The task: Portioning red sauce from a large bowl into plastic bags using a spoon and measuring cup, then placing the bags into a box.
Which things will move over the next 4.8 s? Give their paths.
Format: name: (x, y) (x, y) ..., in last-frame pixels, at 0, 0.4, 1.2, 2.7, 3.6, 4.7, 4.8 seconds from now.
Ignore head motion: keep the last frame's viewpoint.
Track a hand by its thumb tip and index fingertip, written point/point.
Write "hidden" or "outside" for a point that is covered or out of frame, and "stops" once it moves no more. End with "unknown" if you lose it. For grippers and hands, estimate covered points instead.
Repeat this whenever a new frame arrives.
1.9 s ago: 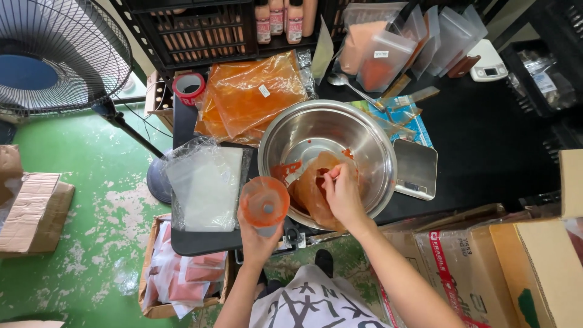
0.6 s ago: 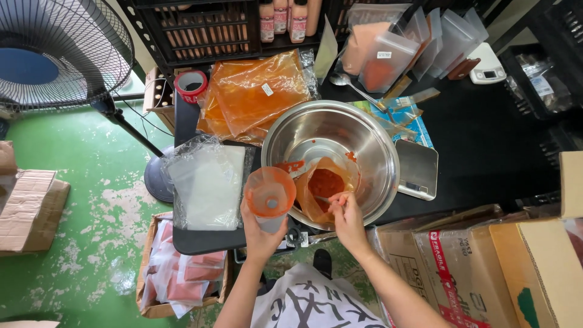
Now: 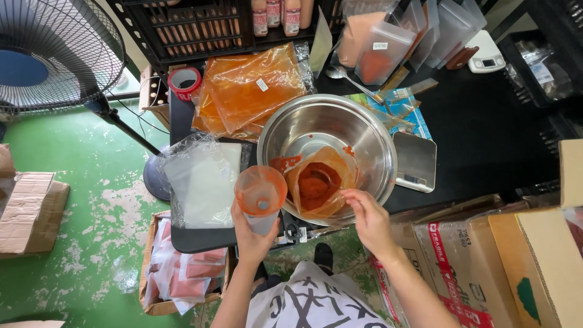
long metal spoon: (335, 198) (320, 187) hidden (316, 191) (345, 198) (341, 193) (341, 193)
open plastic bag of red powder: (320, 184) (320, 185) (320, 182) (321, 180) (325, 176) stops
left hand: (277, 218)/(239, 192) (279, 220)/(240, 192) (275, 218)/(239, 195) (300, 227)/(288, 203) (312, 204)/(311, 191) (309, 200)/(303, 184) (316, 198)/(307, 183)
right hand: (351, 199)/(342, 196) (333, 183)/(333, 181) (319, 188)/(317, 185) (319, 193)/(313, 190) (357, 197)/(345, 203) (366, 187)/(353, 193) (368, 186)/(354, 193)

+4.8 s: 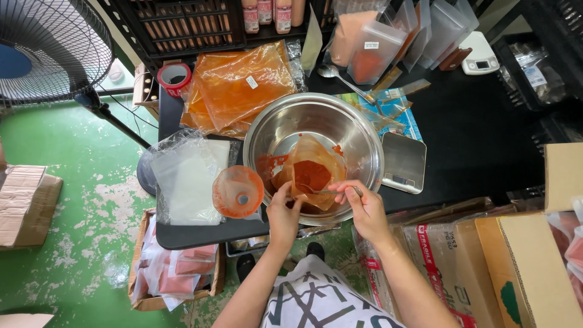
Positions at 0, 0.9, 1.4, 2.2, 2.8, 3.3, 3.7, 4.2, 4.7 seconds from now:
long metal spoon: (321, 192) (302, 179) (317, 198) (313, 186) (310, 178) (318, 196) (332, 206) (332, 194) (331, 198)
left hand: (300, 197)/(291, 181) (294, 212)/(284, 189) (302, 204)/(299, 191) (295, 216)/(276, 187) (298, 213)/(286, 189) (302, 207)/(291, 188) (300, 205)/(301, 189) (305, 210)/(298, 180) (299, 207)/(300, 190)
right hand: (347, 186)/(334, 193) (308, 180)/(301, 181) (328, 195)/(317, 199) (299, 176)/(294, 177) (318, 182)/(312, 180) (337, 194)/(327, 197) (330, 206)/(321, 210) (346, 193)/(336, 197) (343, 195)/(334, 201)

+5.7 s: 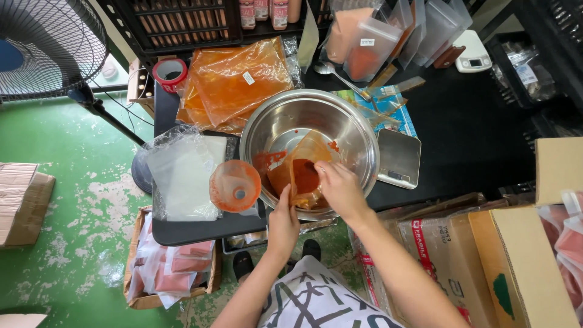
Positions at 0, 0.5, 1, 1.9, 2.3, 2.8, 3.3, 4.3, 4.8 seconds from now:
orange-stained plastic funnel: (235, 186) (235, 186) (235, 186) (236, 187) (241, 184) (249, 182) (251, 184) (240, 178) (246, 185)
long metal spoon: (314, 169) (315, 170) (335, 171) (355, 168) (319, 153) (255, 185) (262, 198) (319, 176) (340, 180)
left hand: (291, 210)/(288, 185) (285, 188)/(286, 197) (290, 222)/(290, 225) (271, 216)/(209, 192) (270, 214)/(221, 178) (264, 209)/(219, 172) (265, 210)/(222, 173) (259, 208)/(223, 173) (257, 218)/(230, 181)
right hand: (317, 168)/(313, 167) (336, 159)/(328, 160) (376, 160)/(366, 161) (406, 159)/(397, 159) (375, 131)/(366, 133) (280, 186)/(271, 187) (282, 216)/(275, 212) (347, 168)/(340, 166) (387, 176)/(376, 178)

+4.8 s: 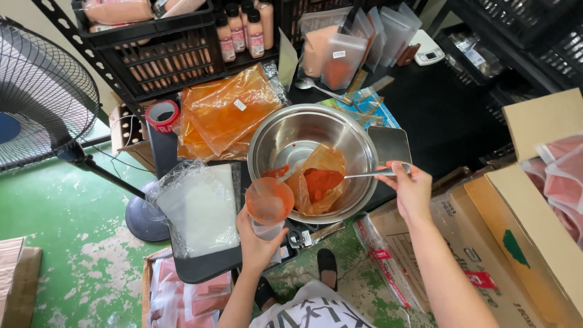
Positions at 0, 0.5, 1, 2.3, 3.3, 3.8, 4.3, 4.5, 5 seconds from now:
orange-stained plastic funnel: (270, 200) (284, 200) (304, 195) (267, 210) (276, 202) (276, 206) (271, 211) (267, 211) (264, 211)
translucent stand-up pouch: (267, 228) (278, 227) (297, 220) (266, 234) (275, 226) (275, 229) (271, 233) stops
long metal spoon: (353, 176) (355, 167) (338, 192) (324, 185) (358, 173) (306, 204) (300, 230) (326, 199) (317, 180)
left hand: (286, 228)/(252, 200) (295, 229)/(259, 200) (311, 220)/(274, 195) (283, 227)/(247, 207) (292, 224)/(249, 199) (293, 227)/(248, 202) (290, 230)/(244, 207) (288, 230)/(243, 208) (285, 231)/(242, 209)
right hand: (395, 163)/(385, 167) (398, 152)/(391, 157) (372, 179)/(362, 179) (332, 177)/(327, 179) (403, 162)/(396, 162) (337, 196)/(329, 194) (318, 235)/(310, 233) (360, 210)/(349, 211) (317, 179)/(317, 181)

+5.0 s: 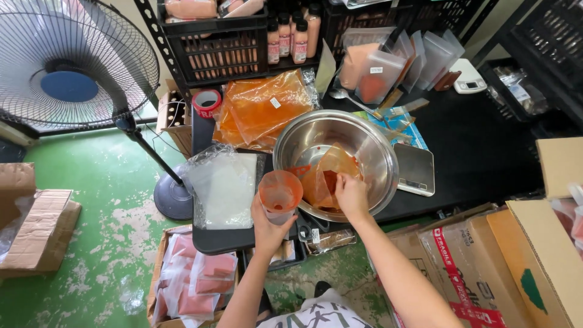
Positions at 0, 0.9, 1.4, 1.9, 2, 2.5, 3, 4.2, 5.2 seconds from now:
orange-stained plastic funnel: (281, 191) (284, 192) (291, 191) (286, 195) (285, 195) (289, 196) (288, 197) (284, 193) (295, 193)
long metal spoon: (335, 179) (367, 180) (334, 176) (308, 192) (305, 201) (311, 205) (311, 199) (337, 181) (338, 184)
left hand: (296, 218)/(261, 189) (299, 217)/(264, 187) (303, 219)/(267, 187) (301, 220)/(265, 187) (300, 219)/(265, 187) (300, 218)/(268, 188) (302, 214)/(270, 185) (296, 217)/(265, 187) (304, 216)/(275, 186)
right hand: (335, 177)/(335, 179) (407, 174)/(401, 175) (373, 164)/(367, 163) (323, 201)/(315, 199) (319, 207)/(311, 206) (329, 209)/(322, 207) (327, 213)/(320, 214) (361, 173)/(356, 172) (379, 176)/(372, 174)

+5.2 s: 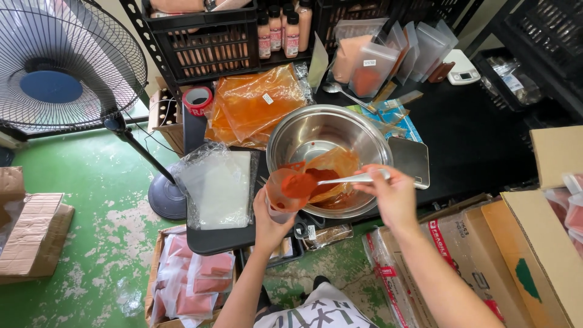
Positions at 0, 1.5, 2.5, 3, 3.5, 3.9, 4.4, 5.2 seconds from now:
orange-stained plastic funnel: (287, 191) (460, 124) (452, 117) stops
translucent stand-up pouch: (281, 216) (434, 142) (421, 146) stops
long metal spoon: (331, 181) (512, 125) (402, 164) (359, 180) (363, 182) (438, 151) (488, 127) (506, 127)
left hand: (297, 214)/(267, 184) (451, 147)/(441, 114) (328, 255)/(328, 239) (316, 249)/(317, 241) (318, 253)/(323, 244) (326, 251)/(331, 242) (319, 251)/(323, 242) (390, 222)/(385, 233)
right hand: (372, 171)/(365, 170) (529, 144)/(518, 137) (332, 179)/(328, 179) (387, 180)/(373, 181) (404, 193)/(395, 192) (497, 172)/(492, 168) (533, 143)/(521, 139) (561, 144)/(553, 143)

